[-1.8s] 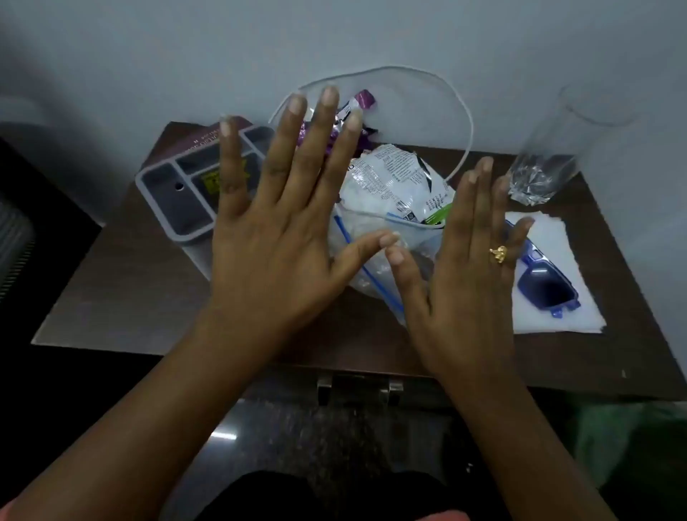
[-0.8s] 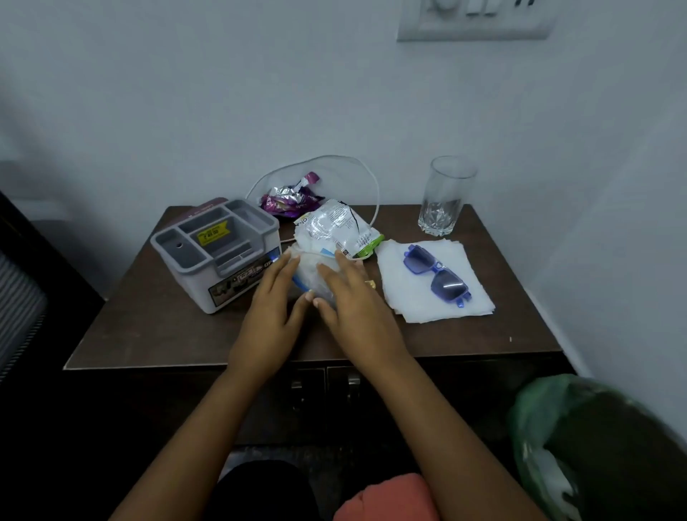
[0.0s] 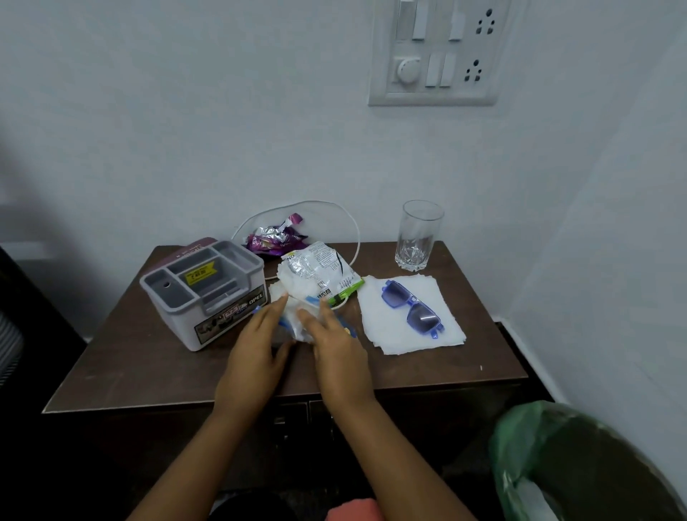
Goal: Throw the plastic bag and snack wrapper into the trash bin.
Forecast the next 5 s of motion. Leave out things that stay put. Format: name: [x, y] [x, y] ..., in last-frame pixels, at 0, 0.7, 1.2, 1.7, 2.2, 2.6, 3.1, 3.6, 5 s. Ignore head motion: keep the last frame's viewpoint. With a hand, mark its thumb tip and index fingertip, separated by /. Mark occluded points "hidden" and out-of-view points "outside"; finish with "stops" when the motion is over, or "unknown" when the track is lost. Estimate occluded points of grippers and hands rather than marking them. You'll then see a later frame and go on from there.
clear zip bag with blue strip: [301, 319] [299, 298] [400, 321] [646, 485] hidden hidden hidden hidden hidden
crumpled white tissue: hidden hidden hidden [282, 311] [282, 311] [282, 311] [278, 315] [532, 424] hidden
left hand: [290, 339]/[285, 293] [284, 316]/[287, 281] [386, 323]/[388, 285] [624, 489]/[627, 430] [474, 395]/[450, 329] [260, 325]/[246, 301] [271, 321]/[278, 311] [525, 433]/[542, 422] [290, 335]/[290, 292]
right hand: [315, 337]/[300, 308] [328, 317]/[307, 290] [415, 321]/[405, 297] [657, 501]/[657, 457] [512, 449]/[520, 428] [283, 333]/[290, 295] [278, 328]/[268, 318] [518, 436]/[518, 411] [314, 338]/[314, 301]

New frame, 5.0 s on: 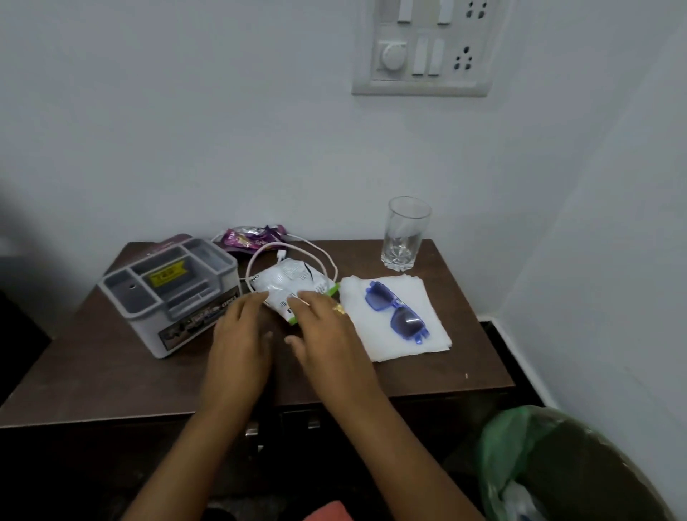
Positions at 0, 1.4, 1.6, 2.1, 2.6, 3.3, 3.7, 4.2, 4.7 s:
green and white snack packet: [292, 285] [315, 263] [326, 252] [459, 366] outside hidden hidden hidden hidden
crinkled purple and silver wrapper: [253, 235] [253, 235] [253, 235] [253, 235] [253, 235] [253, 235] [253, 235] [256, 238] [343, 211]
white USB cable: [295, 247] [282, 285] [294, 266] stops
left hand: [265, 340]/[265, 295] [280, 299]/[285, 270] [287, 277]/[278, 256] [440, 360]/[442, 344] outside [490, 388]/[484, 358] [245, 203]/[243, 190] [246, 238]/[251, 234] [328, 217]/[334, 210]
right hand: [290, 344]/[291, 305] [352, 265]/[339, 254] [368, 263]/[359, 250] [490, 389]/[492, 371] unknown

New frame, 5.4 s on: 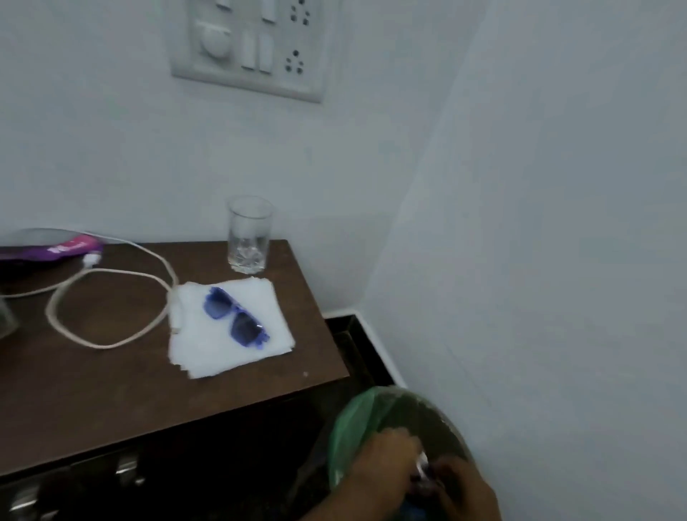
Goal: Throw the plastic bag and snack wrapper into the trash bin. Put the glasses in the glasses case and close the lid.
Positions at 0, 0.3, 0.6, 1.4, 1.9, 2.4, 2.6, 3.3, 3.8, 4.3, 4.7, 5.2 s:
crinkled purple and silver wrapper: [423, 473] hidden hidden hidden hidden hidden [387, 450] stops
purple and pink wrapper: [56, 250] [56, 250] [37, 242] outside [174, 229] [442, 459] [428, 515] outside hidden hidden hidden hidden
white USB cable: [113, 273] [113, 273] [113, 273] [113, 273] [113, 273] [113, 273] [113, 273] [113, 273] [113, 273] [137, 271] [133, 271] [90, 272]
left hand: [411, 475]/[412, 454] [335, 385]/[346, 369] [59, 221]/[76, 207] outside [185, 236]/[185, 234] [401, 459]/[415, 460] [393, 510]/[396, 452] [168, 461]/[183, 428] [178, 344]/[178, 302] [162, 343]/[183, 306] [154, 342]/[182, 303] [98, 338]/[88, 343]

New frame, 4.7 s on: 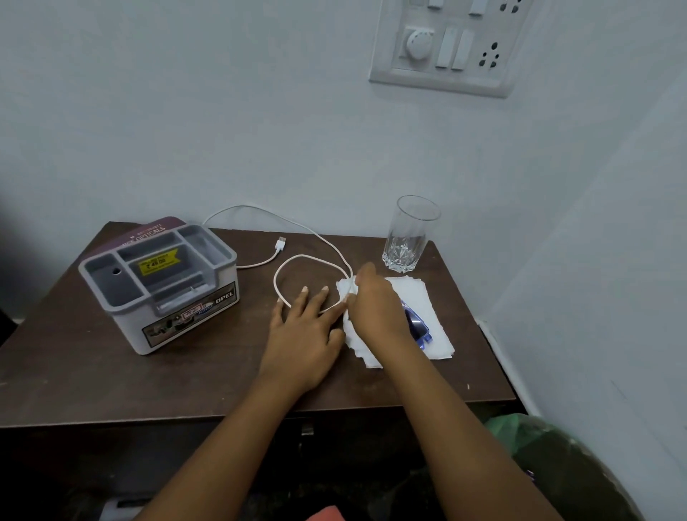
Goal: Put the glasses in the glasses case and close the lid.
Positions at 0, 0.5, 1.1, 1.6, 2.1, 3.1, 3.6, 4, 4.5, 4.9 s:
white USB cable: [309, 259] [282, 256] [265, 256] [248, 253] [248, 253] [248, 253] [248, 253] [248, 253] [265, 250] [263, 240]
grey storage box with compartments: [161, 286] [161, 286] [161, 286] [133, 288] [96, 303] [115, 276] [141, 230] [132, 233] stops
maroon glasses case: [145, 232] [145, 232] [145, 232] [145, 232] [145, 232] [122, 188] [245, 356] [254, 349] [262, 350] [264, 350]
left hand: [337, 328]/[349, 293] [288, 315]/[281, 318] [265, 309]/[277, 297] [52, 287]/[75, 270] [10, 310]/outside [109, 327]/[72, 230] [135, 267]/[116, 203] [98, 293]/[47, 208] [190, 364]/[188, 305] [247, 386]/[240, 304]
right hand: [356, 289]/[360, 280] [310, 292]/[315, 288] [293, 271]/[290, 275] [195, 267]/[205, 248] [181, 273]/[189, 245] [145, 226]/[127, 165] [248, 316]/[231, 314] [238, 353]/[241, 289] [269, 302]/[266, 297] [274, 268]/[270, 266]

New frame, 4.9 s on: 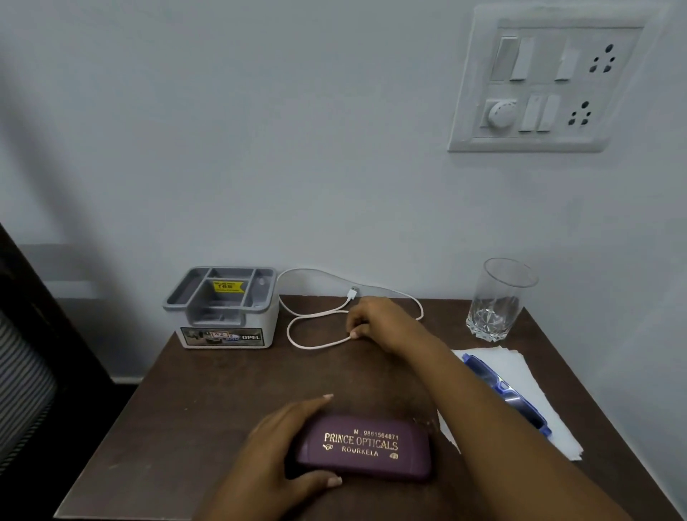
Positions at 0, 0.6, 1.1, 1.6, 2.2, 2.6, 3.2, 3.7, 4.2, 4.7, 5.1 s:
maroon glasses case: [363, 447] [360, 449] [361, 434] [362, 427] [357, 435] [363, 420] stops
blue sunglasses: [507, 394] [507, 394] [507, 394] [507, 394] [507, 394] [507, 394] [503, 396] [495, 380] [359, 440] stops
left hand: [345, 488]/[333, 388] [330, 492]/[318, 388] [338, 473]/[325, 401] [333, 464]/[322, 395] [329, 474]/[314, 381] [336, 484]/[314, 375] [333, 482]/[314, 376] [333, 483]/[313, 377] [331, 482]/[311, 374] [331, 483]/[314, 376] [333, 476]/[288, 353]
right hand: [354, 338]/[350, 335] [361, 428]/[356, 410] [365, 452]/[347, 436] [359, 442]/[345, 413] [360, 408]/[342, 391] [363, 359]/[351, 362] [521, 371]/[516, 370] [502, 372]/[495, 382] [359, 421]/[352, 422] [380, 387]/[373, 371] [408, 369]/[391, 377]

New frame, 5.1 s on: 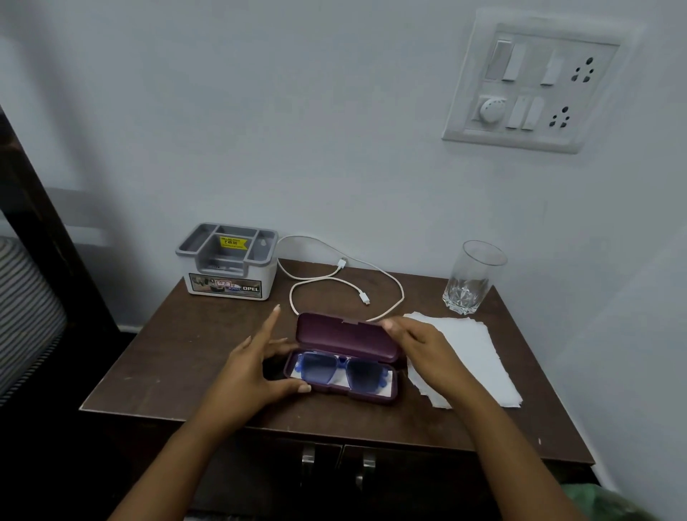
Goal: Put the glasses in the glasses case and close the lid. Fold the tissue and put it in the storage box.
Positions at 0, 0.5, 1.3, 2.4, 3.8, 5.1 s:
maroon glasses case: [343, 358] [341, 366] [344, 372] [200, 339] [208, 338] [208, 338]
flat white tissue sheets: [464, 360] [464, 360] [464, 360] [464, 360] [453, 366] [385, 390]
left hand: [315, 393]/[285, 299] [313, 388]/[314, 341] [310, 389]/[314, 341] [154, 367]/[168, 327] [436, 377]/[427, 352] [360, 420]/[356, 377]
right hand: [386, 321]/[370, 328] [377, 385]/[367, 361] [374, 395]/[366, 371] [228, 359]/[234, 320] [450, 387]/[444, 353] [387, 358]/[381, 347]

